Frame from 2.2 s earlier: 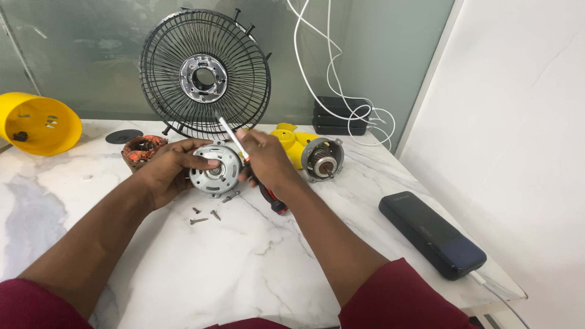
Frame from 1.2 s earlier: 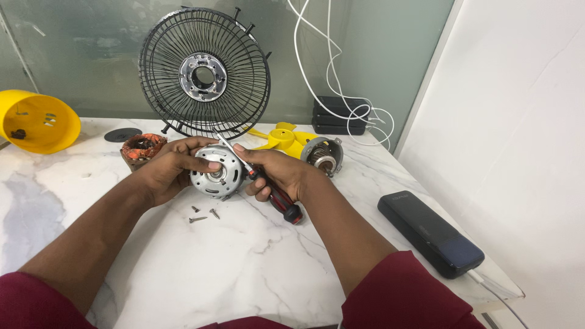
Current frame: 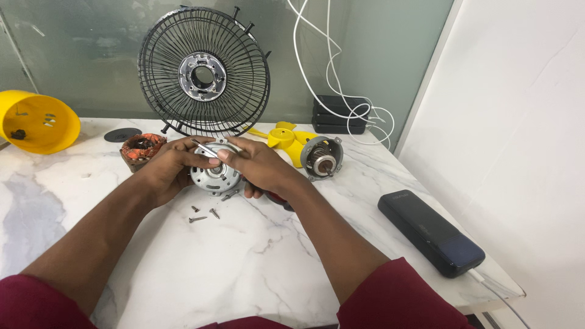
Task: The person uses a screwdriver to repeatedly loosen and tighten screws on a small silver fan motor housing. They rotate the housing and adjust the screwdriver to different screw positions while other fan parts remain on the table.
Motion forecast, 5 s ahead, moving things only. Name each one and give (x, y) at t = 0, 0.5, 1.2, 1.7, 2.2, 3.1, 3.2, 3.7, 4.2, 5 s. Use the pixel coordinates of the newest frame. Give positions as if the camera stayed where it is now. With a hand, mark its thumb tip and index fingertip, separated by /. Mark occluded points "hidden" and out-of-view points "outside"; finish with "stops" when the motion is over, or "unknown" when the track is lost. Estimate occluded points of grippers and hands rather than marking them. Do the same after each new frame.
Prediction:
left hand: (217, 162)/(221, 146) (215, 164)/(220, 147) (215, 165)/(221, 145) (212, 168)/(220, 146) (212, 147)/(221, 151) (207, 146)/(219, 151) (208, 146)/(219, 152) (207, 148)/(220, 149) (208, 158)/(218, 151) (210, 166)/(215, 152)
right hand: (220, 153)/(226, 144) (224, 148)/(224, 155) (218, 159)/(227, 164) (216, 161)/(226, 164) (216, 161)/(227, 166) (212, 162)/(222, 163) (212, 161)/(223, 163) (210, 162)/(220, 161) (214, 159)/(221, 160) (217, 157)/(224, 160)

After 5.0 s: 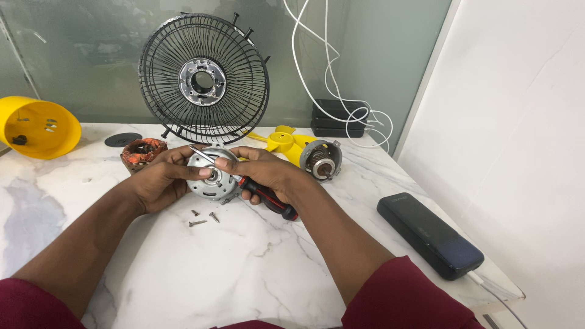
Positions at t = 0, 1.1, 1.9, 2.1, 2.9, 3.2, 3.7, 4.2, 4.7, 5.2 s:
silver motor housing cover: (213, 174) (207, 160) (214, 169) stops
red and black screwdriver: (244, 183) (253, 162) (251, 181) (254, 178) (237, 172) (245, 180) (244, 182) (256, 177) (252, 174) (243, 182)
left hand: (208, 171)/(214, 157) (200, 152)/(210, 138) (211, 164)/(217, 148) (212, 165)/(220, 149) (212, 164)/(215, 151) (212, 165)/(215, 151) (214, 169)/(219, 151) (216, 169)/(224, 151) (216, 167)/(222, 149) (214, 166)/(219, 151)
right hand: (215, 162)/(222, 164) (241, 124)/(239, 138) (221, 152)/(242, 163) (227, 142)/(237, 155) (216, 153)/(237, 160) (217, 158)/(237, 154) (218, 162)/(231, 175) (228, 142)/(229, 145) (230, 140)/(226, 135) (217, 153)/(211, 139)

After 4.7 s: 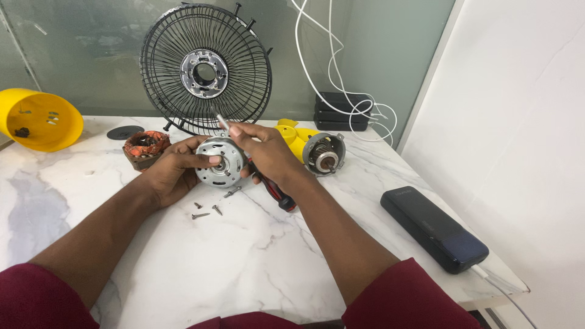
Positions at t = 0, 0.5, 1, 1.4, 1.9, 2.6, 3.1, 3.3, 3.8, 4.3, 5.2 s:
red and black screwdriver: (255, 167) (246, 175) (248, 167) (247, 163) (247, 161) (245, 162) (244, 165) (244, 167) (244, 168) (243, 170) (241, 172)
left hand: (218, 160)/(225, 142) (217, 159)/(221, 143) (216, 154)/(221, 140) (214, 147)/(221, 136) (217, 149)/(216, 140) (215, 151)/(216, 140) (214, 152)/(217, 136) (212, 152)/(217, 135) (199, 134)/(217, 141) (206, 136)/(215, 138) (208, 155)/(217, 138)
right hand: (232, 132)/(228, 127) (220, 145)/(214, 132) (219, 138)/(211, 133) (219, 134)/(222, 119) (218, 136)/(224, 151) (216, 137)/(223, 151) (213, 140)/(222, 152) (211, 143)/(224, 152) (208, 144)/(221, 150) (206, 146)/(221, 149) (209, 151)/(222, 149)

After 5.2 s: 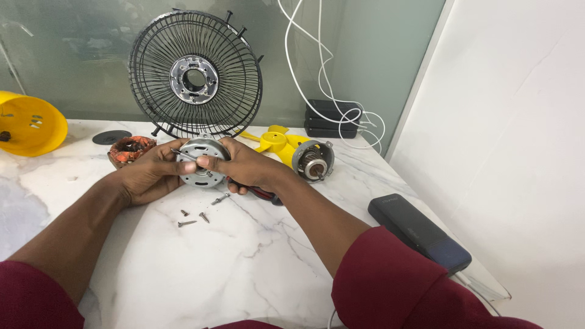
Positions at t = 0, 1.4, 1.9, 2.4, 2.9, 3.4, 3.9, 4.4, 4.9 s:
red and black screwdriver: (229, 180) (229, 176) (236, 169) (229, 179) (229, 176) (233, 174) (231, 175) (230, 177) (229, 181)
left hand: (196, 163)/(206, 145) (198, 159)/(202, 149) (196, 158)/(203, 144) (196, 155)/(201, 145) (197, 157)/(202, 148) (197, 158)/(202, 148) (191, 150)/(199, 147) (196, 147)/(203, 146) (186, 131)/(200, 146)
right hand: (197, 159)/(211, 156) (199, 149)/(207, 150) (212, 137)/(210, 142) (200, 148)/(207, 142) (202, 150)/(209, 153) (201, 152)/(207, 162) (199, 154)/(209, 162) (196, 155)/(208, 163) (195, 157)/(207, 165)

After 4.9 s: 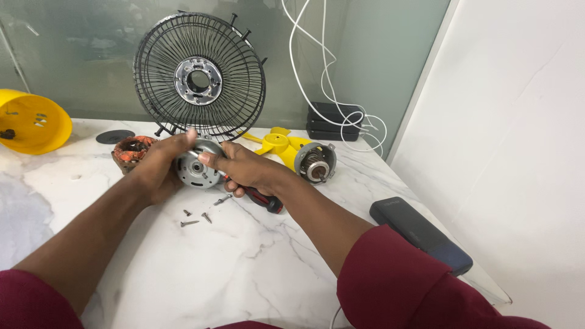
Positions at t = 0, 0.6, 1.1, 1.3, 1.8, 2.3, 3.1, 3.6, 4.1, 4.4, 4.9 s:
silver motor housing cover: (201, 164) (209, 153) (215, 141) (216, 149) (211, 141) (220, 158) (205, 159) (210, 164) (212, 173) stops
red and black screwdriver: (232, 180) (242, 170) (252, 172) (256, 175) (251, 173) (259, 172) (253, 157) (245, 178) (243, 185) stops
left hand: (191, 130)/(203, 145) (165, 119)/(203, 133) (203, 134)/(203, 128) (204, 140)/(202, 131) (201, 134)/(202, 127) (214, 144)/(216, 142) (201, 142)/(206, 130) (210, 149)/(215, 136) (215, 158)/(222, 144) (213, 153)/(222, 143) (212, 148)/(220, 145)
right hand: (199, 155)/(210, 163) (216, 139)/(221, 154) (248, 122)/(238, 145) (236, 135)/(238, 146) (243, 127)/(236, 140) (230, 145)/(241, 140) (239, 123)/(237, 128) (223, 145)/(231, 148) (224, 152)/(223, 167) (225, 149)/(223, 161) (226, 149)/(224, 162)

